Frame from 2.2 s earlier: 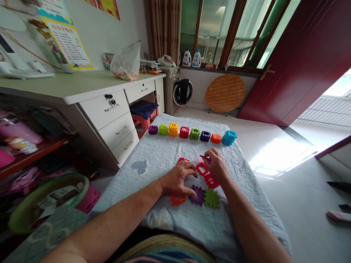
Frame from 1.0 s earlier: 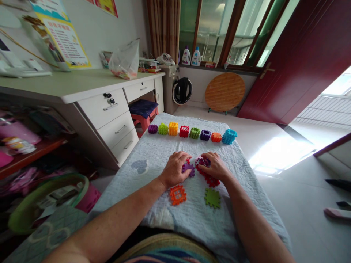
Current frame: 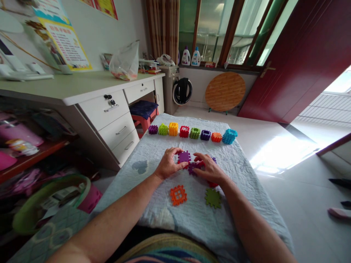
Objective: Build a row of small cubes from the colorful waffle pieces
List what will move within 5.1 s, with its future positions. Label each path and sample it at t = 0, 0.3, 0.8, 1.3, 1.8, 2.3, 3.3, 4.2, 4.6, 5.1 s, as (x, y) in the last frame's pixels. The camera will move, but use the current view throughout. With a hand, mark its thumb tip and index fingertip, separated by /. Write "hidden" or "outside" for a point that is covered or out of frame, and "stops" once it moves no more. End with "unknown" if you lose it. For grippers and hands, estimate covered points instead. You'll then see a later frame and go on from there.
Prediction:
solid purple waffle tile: (184, 156) (191, 165) (194, 167) (195, 168) (180, 155) (175, 154) (166, 148) (153, 124) stops
left hand: (187, 164)/(184, 152) (195, 173)/(193, 159) (198, 179)/(196, 164) (198, 179)/(197, 164) (183, 162)/(181, 151) (178, 160)/(176, 150) (166, 155)/(166, 146) (151, 130)/(155, 124) (150, 132)/(156, 126) (154, 130)/(158, 118)
right hand: (196, 169)/(193, 156) (205, 158)/(204, 150) stops

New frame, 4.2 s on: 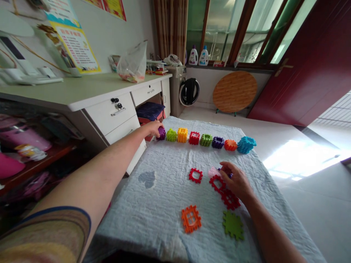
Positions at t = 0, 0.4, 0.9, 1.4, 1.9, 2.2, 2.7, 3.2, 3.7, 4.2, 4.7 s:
red arch-hole waffle tile: (217, 183) (217, 183) (217, 183) (217, 183) (217, 182) (216, 181) (227, 176) (228, 191) (214, 180) (219, 172) (212, 177)
red window waffle tile: (230, 199) (230, 199) (230, 199) (230, 199) (230, 199) (230, 199) (230, 199) (227, 198) (214, 183) (213, 181) (212, 179)
left hand: (158, 136)/(163, 129) (158, 138)/(164, 131) (162, 136)/(166, 123) (196, 179)/(199, 177) (191, 176)/(196, 171) (193, 177)/(198, 173) (193, 177)/(198, 172) (193, 177)/(197, 173) (193, 176)/(197, 172) (191, 175)/(195, 171) (191, 174)/(195, 170)
right hand: (221, 172)/(219, 165) (222, 172)/(219, 166) (223, 171)/(221, 164) (230, 171)/(226, 167) (216, 184)/(221, 178) (213, 188)/(217, 180) (224, 182)/(224, 177) (223, 203)/(228, 190) (215, 189)/(210, 177) (215, 178)/(214, 167) (209, 183)/(209, 174)

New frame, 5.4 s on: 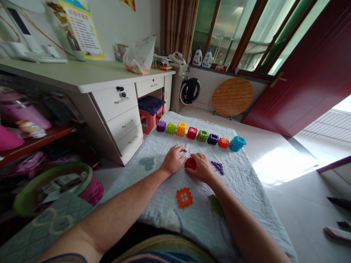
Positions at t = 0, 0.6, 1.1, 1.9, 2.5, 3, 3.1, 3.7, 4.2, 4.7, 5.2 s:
red open-frame waffle tile: (189, 163) (189, 162) (190, 163) (191, 163) (192, 164) (195, 166) (197, 165) (195, 164) (193, 164) stops
red arch-hole waffle tile: (191, 163) (193, 161) (194, 160) (198, 160) (202, 158) (203, 158) (204, 156) (207, 154) (198, 164) stops
red window waffle tile: (191, 164) (192, 162) (193, 162) (193, 164) (194, 165) (197, 166) stops
left hand: (182, 156)/(187, 153) (182, 159)/(187, 157) (182, 160)/(187, 157) (186, 164)/(192, 156) (189, 167)/(194, 162) (195, 170)/(198, 165) (196, 167)/(198, 165) (195, 160)/(196, 159) (187, 157)/(191, 152) stops
right hand: (187, 169)/(190, 156) (189, 167)/(190, 157) (191, 167)/(192, 157) (194, 164)/(194, 156) (198, 159)/(197, 154) (200, 158)/(198, 153) (201, 157)/(200, 152) (202, 156)/(204, 149) (192, 167)/(194, 156) (192, 171)/(196, 161) (193, 171)/(197, 162)

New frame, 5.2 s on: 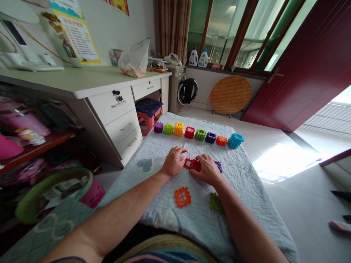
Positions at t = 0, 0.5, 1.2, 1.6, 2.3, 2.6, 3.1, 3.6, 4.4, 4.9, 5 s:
red open-frame waffle tile: (189, 164) (189, 162) (189, 162) (191, 164) (191, 165) (191, 165) (190, 164) (188, 165) (190, 127) stops
red arch-hole waffle tile: (196, 165) (194, 161) (191, 162) (191, 163) (191, 165) (191, 164) (191, 164) (189, 164) (190, 126) stops
red window waffle tile: (195, 166) (193, 163) (191, 163) (191, 165) (191, 165) (191, 165) (191, 165) (189, 165) (190, 127) stops
left hand: (184, 157)/(187, 152) (183, 156)/(187, 152) (184, 159)/(188, 153) (187, 173)/(194, 155) (187, 172)/(190, 155) (187, 172)/(190, 155) (185, 166)/(187, 152) (180, 157)/(182, 150) stops
right hand: (191, 170)/(195, 162) (189, 167)/(193, 160) (186, 168)/(190, 156) (190, 171)/(190, 157) (193, 172)/(190, 157) (192, 172)/(190, 157) (189, 172)/(189, 159) (188, 171)/(190, 163) (189, 131)/(192, 127) stops

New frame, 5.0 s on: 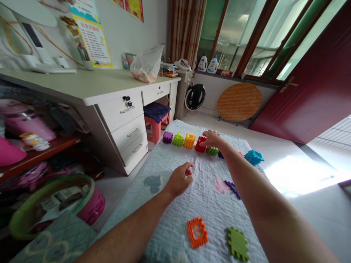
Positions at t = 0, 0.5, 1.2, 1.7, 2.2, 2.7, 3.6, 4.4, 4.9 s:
dark violet waffle tile: (233, 188) (233, 188) (234, 181) (231, 152) (224, 149) (227, 150) stops
orange window waffle tile: (197, 232) (197, 232) (197, 232) (197, 232) (197, 232) (197, 232) (205, 188) (201, 184) (201, 184)
solid green waffle tile: (238, 243) (238, 243) (238, 243) (238, 243) (238, 243) (238, 243) (233, 201) (215, 145) (215, 146)
left hand: (191, 176)/(195, 168) (192, 177)/(196, 168) (193, 178)/(197, 170) (193, 178)/(197, 170) (193, 180)/(198, 171) (207, 226)/(210, 206) (203, 196)/(211, 183) (202, 194)/(206, 179) (201, 192)/(202, 173)
right hand: (201, 145)/(203, 137) (228, 168)/(228, 160) (235, 186)/(233, 181) (233, 156)/(233, 152) (226, 148)/(230, 147) (234, 196)/(232, 190) (238, 212)/(230, 197) (216, 149)/(215, 143) (218, 160)/(215, 153)

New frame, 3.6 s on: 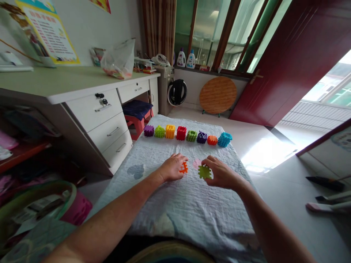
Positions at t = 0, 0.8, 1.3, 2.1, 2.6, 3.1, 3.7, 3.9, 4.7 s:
orange window waffle tile: (184, 167) (180, 165) (180, 165) (179, 155) (178, 158) (178, 160) (215, 137) stops
solid green waffle tile: (205, 172) (192, 132) stops
left hand: (182, 174)/(188, 163) (181, 172)/(184, 161) (180, 171)/(181, 156) (179, 156)/(179, 155) (176, 160)/(177, 150) (174, 159)/(176, 151) (176, 162)/(177, 153) (176, 162)/(178, 154) (176, 163)/(178, 156)
right hand: (208, 179)/(202, 169) (194, 136)/(193, 130) (194, 143)/(191, 138) (182, 157)/(184, 160) (180, 163)/(178, 150) (178, 165)/(176, 157) (214, 141)/(213, 135) (216, 140)/(213, 135) (211, 147)/(208, 145)

